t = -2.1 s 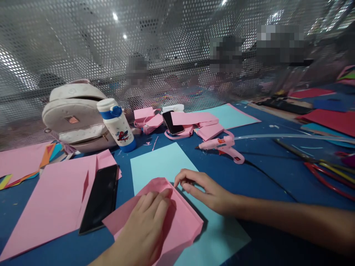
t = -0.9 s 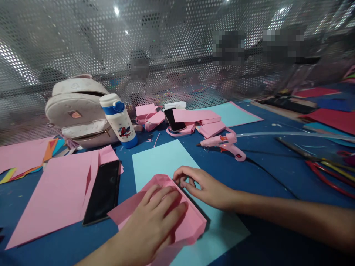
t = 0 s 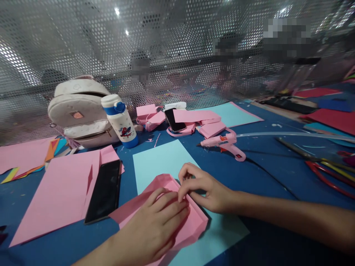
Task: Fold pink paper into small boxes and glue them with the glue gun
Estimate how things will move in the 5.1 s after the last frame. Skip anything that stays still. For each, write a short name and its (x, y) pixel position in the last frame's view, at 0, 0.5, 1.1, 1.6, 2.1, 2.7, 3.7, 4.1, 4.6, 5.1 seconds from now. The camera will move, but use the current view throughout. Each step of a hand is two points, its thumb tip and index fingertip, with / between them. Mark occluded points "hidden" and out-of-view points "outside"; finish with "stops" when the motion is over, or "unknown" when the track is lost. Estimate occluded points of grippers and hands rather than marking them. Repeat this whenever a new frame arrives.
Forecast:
left hand: (179, 231)/(193, 210) (182, 237)/(194, 220) (178, 237)/(191, 220) (179, 230)/(190, 219) (181, 231)/(192, 217) (177, 230)/(187, 212) (173, 220)/(181, 204) (170, 221)/(179, 198) (164, 217)/(174, 192) (160, 216)/(172, 192)

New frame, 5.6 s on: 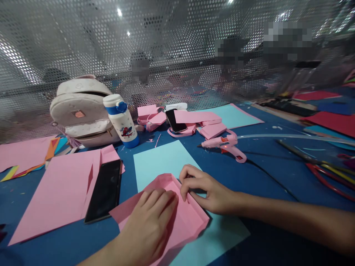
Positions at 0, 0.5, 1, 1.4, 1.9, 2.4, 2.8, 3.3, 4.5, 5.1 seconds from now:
left hand: (168, 221)/(179, 198) (170, 226)/(183, 200) (184, 251)/(193, 217) (185, 253)/(195, 220) (179, 243)/(181, 246) (189, 244)/(198, 220) (188, 245)/(196, 232) (191, 250)/(198, 231) (190, 248)/(197, 228) (186, 242)/(196, 231)

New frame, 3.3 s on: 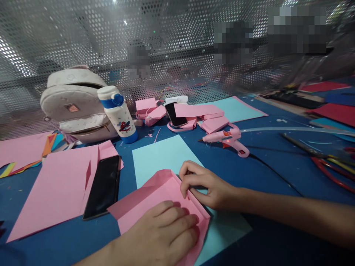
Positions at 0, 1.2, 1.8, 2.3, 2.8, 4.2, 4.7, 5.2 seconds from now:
left hand: (192, 248)/(199, 229) (191, 248)/(199, 225) (187, 241)/(197, 229) (187, 241)/(194, 220) (190, 243)/(197, 223) (178, 229)/(190, 218) (179, 230)/(190, 220) (180, 232)/(191, 220)

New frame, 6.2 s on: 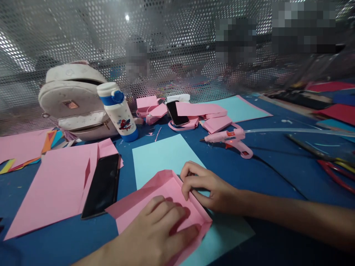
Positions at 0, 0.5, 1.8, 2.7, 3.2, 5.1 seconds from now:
folded pink paper box: (166, 216) (166, 217) (164, 216) (163, 216) (163, 218) (149, 186)
left hand: (187, 247)/(200, 226) (188, 250)/(199, 229) (197, 250)/(191, 203) (189, 230)/(190, 204) (195, 247)/(200, 221) (325, 217)/(282, 171)
right hand: (191, 187)/(186, 199) (191, 187)/(186, 200) (190, 190)/(185, 202) (190, 189)/(186, 202) (190, 190)/(186, 203) (276, 131)/(269, 130)

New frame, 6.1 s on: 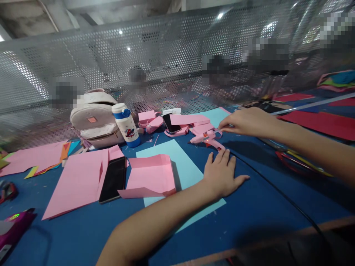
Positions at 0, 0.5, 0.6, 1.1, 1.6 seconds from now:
right hand: (223, 129)/(220, 129) (219, 127)/(217, 127) (220, 128)/(219, 128) (220, 127)/(220, 128) (211, 147)/(221, 145)

